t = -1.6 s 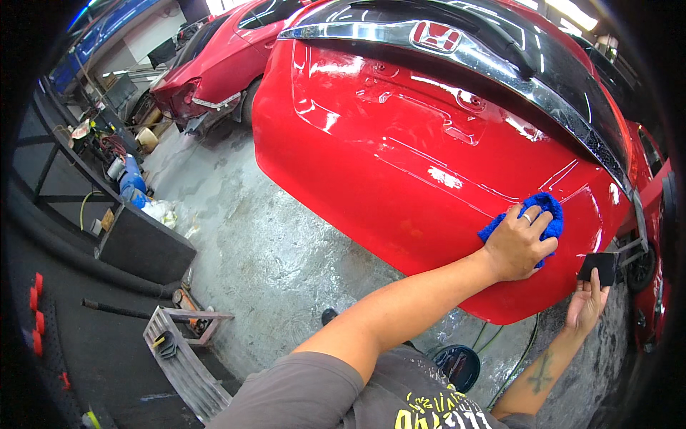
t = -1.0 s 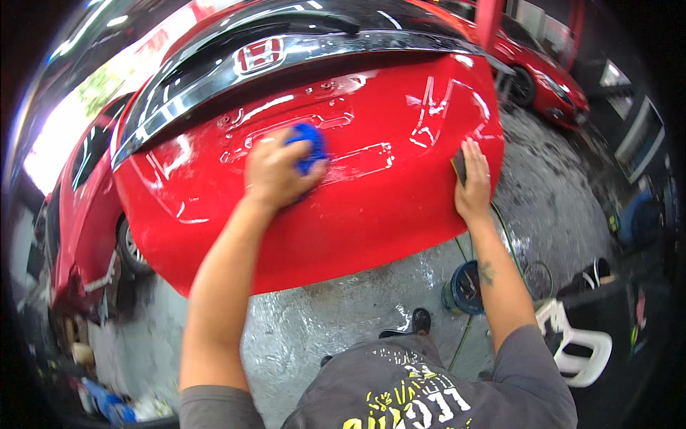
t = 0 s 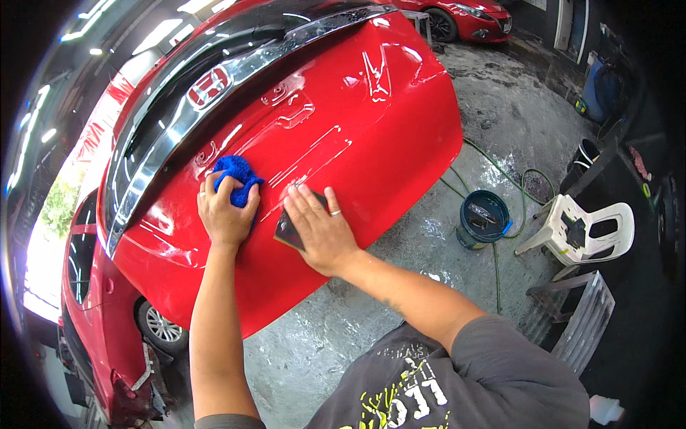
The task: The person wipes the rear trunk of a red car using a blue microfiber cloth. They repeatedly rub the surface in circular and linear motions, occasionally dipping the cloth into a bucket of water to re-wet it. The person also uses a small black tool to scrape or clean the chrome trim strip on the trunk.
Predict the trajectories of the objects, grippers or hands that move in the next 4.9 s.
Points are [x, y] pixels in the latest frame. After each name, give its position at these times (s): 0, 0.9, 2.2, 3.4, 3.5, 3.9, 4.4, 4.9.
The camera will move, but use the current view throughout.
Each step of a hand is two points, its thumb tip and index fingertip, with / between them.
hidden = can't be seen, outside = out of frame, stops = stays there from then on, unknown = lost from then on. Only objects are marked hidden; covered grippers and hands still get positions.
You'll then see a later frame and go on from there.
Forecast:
blue microfiber cloth: [235, 180] [228, 188] [221, 195] [226, 190] [223, 194] [228, 185] [239, 177] [241, 175]
black and yellow sanding block: [296, 223] [381, 149] [445, 133] [448, 140] [432, 164] [392, 215] [333, 266] [375, 224]
left hand: [252, 188]/[237, 189] [242, 195]/[229, 195] [234, 205]/[221, 203] [237, 199]/[225, 198] [234, 201]/[221, 200] [244, 191]/[230, 189] [262, 183]/[245, 177] [264, 181]/[248, 171]
right hand: [293, 238]/[288, 205] [367, 152]/[383, 122] [438, 132]/[446, 114] [442, 145]/[451, 121] [426, 170]/[439, 144] [383, 221]/[399, 190] [324, 274]/[347, 245] [362, 227]/[390, 207]

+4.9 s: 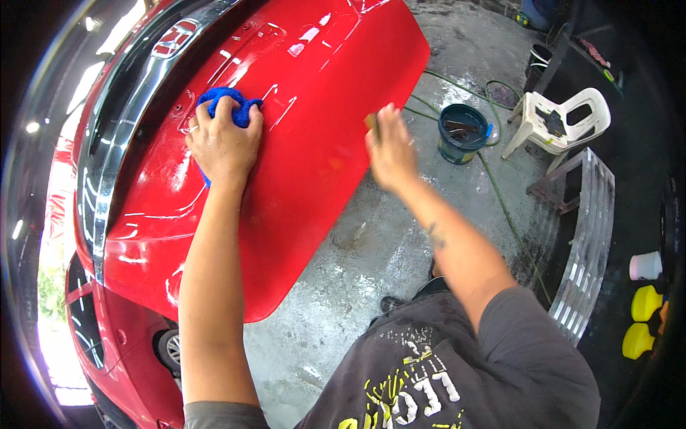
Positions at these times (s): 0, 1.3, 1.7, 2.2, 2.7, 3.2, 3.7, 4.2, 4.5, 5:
blue microfiber cloth: [225, 110] [220, 128] [218, 137] [216, 142] [216, 138] [221, 130] [224, 129] [220, 129] stops
black and yellow sanding block: [375, 129] [392, 88] [397, 73] [389, 43] [391, 22] [399, 2] [386, 3] outside [379, 7] [383, 2]
left hand: [252, 108]/[232, 105] [240, 137]/[226, 127] [234, 148]/[222, 139] [232, 154]/[219, 143] [233, 150]/[222, 139] [237, 145]/[225, 134] [241, 143]/[227, 133] [237, 141]/[225, 132] stops
right hand: [364, 134]/[384, 110] [387, 89]/[400, 69] [391, 71]/[402, 52] [382, 46]/[392, 27] [385, 24]/[393, 13] [386, 8]/[391, 1] [374, 9]/[383, 0] outside [374, 10]/[378, 2] [373, 10]/[380, 3]

